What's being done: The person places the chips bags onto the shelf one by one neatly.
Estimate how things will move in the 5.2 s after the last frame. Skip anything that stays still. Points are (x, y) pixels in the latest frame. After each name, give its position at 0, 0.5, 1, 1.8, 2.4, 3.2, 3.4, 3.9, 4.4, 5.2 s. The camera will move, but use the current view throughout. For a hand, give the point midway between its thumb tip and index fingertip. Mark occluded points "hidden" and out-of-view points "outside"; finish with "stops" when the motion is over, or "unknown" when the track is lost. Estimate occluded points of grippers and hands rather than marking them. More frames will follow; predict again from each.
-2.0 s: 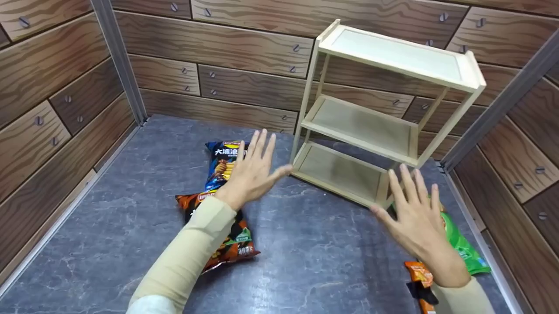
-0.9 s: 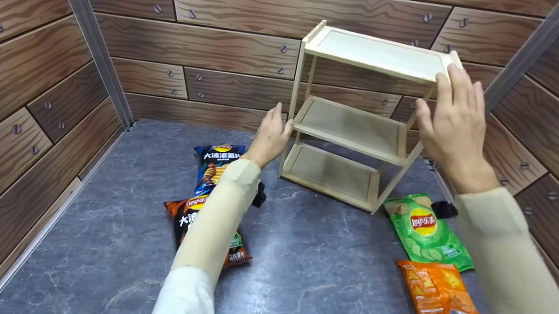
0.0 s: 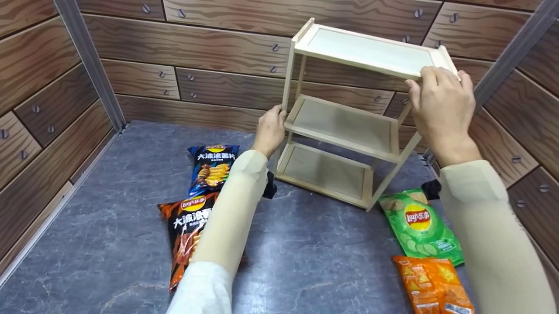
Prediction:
three-tier wooden shelf: (344, 127) (339, 129) (336, 133) (330, 148) (329, 159) stops
left hand: (293, 116) (290, 121) (286, 129) (273, 146) (269, 159) (269, 161) (270, 161) (265, 161) (240, 180) (233, 230)
right hand: (420, 83) (421, 88) (421, 90) (421, 105) (425, 116) (400, 106) stops

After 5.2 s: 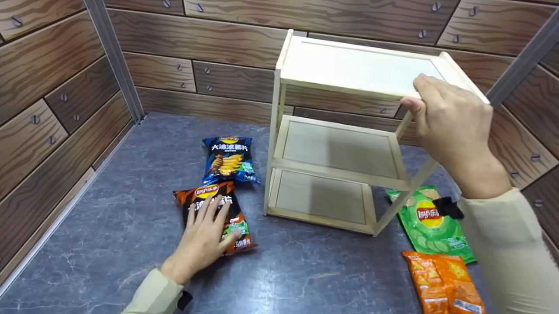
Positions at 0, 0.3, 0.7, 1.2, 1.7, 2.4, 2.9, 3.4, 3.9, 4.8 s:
red and black chips bag: (215, 222) (215, 222) (213, 221) (213, 221) (214, 220) (220, 221) (227, 226) (227, 230) (258, 237) (307, 219)
left hand: (245, 217) (246, 230) (244, 238) (238, 234) (234, 231) (233, 228) (237, 234) (237, 240) (263, 247) (306, 233)

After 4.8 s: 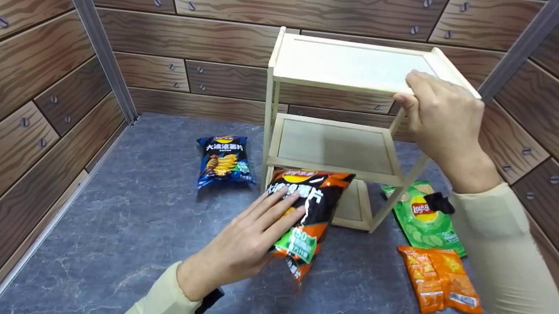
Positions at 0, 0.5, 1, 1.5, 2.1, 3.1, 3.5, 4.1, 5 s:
red and black chips bag: (301, 216) (323, 205) (332, 171) (349, 151) (361, 141) (373, 145) stops
left hand: (302, 230) (320, 220) (337, 182) (360, 158) (379, 144) (394, 168) (392, 166) (392, 163) (348, 175)

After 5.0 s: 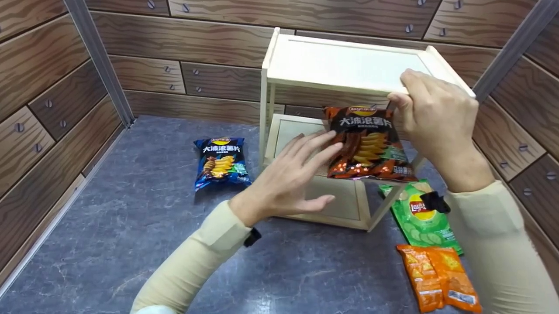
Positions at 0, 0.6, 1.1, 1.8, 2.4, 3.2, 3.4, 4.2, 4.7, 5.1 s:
left hand: (344, 175) (286, 172) (253, 162) (249, 169) (247, 178) (236, 172) (236, 172) (227, 171) (218, 170) (207, 173)

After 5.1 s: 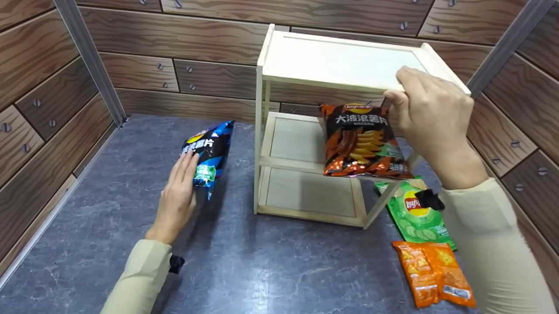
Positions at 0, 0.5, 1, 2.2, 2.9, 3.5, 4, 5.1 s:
blue and black chips bag: (206, 158) (204, 161) (203, 166) (264, 199) (294, 188) (305, 148) (297, 129) (297, 133)
left hand: (202, 173) (197, 177) (192, 186) (255, 218) (284, 207) (296, 158) (301, 132) (318, 151)

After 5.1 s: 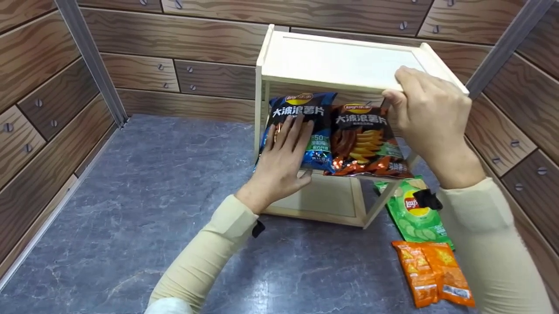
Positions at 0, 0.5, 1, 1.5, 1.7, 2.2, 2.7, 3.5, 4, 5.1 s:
orange chips bag: (433, 273) (433, 273) (433, 273) (433, 273) (433, 273) (433, 273) (433, 273) (433, 273) (433, 273) (419, 270)
left hand: (318, 151) (319, 143) (308, 91) (317, 80) stops
right hand: (397, 89) (397, 90) (397, 91) (397, 91) (397, 91) (404, 97) (421, 122) (445, 194) (423, 236) (421, 258)

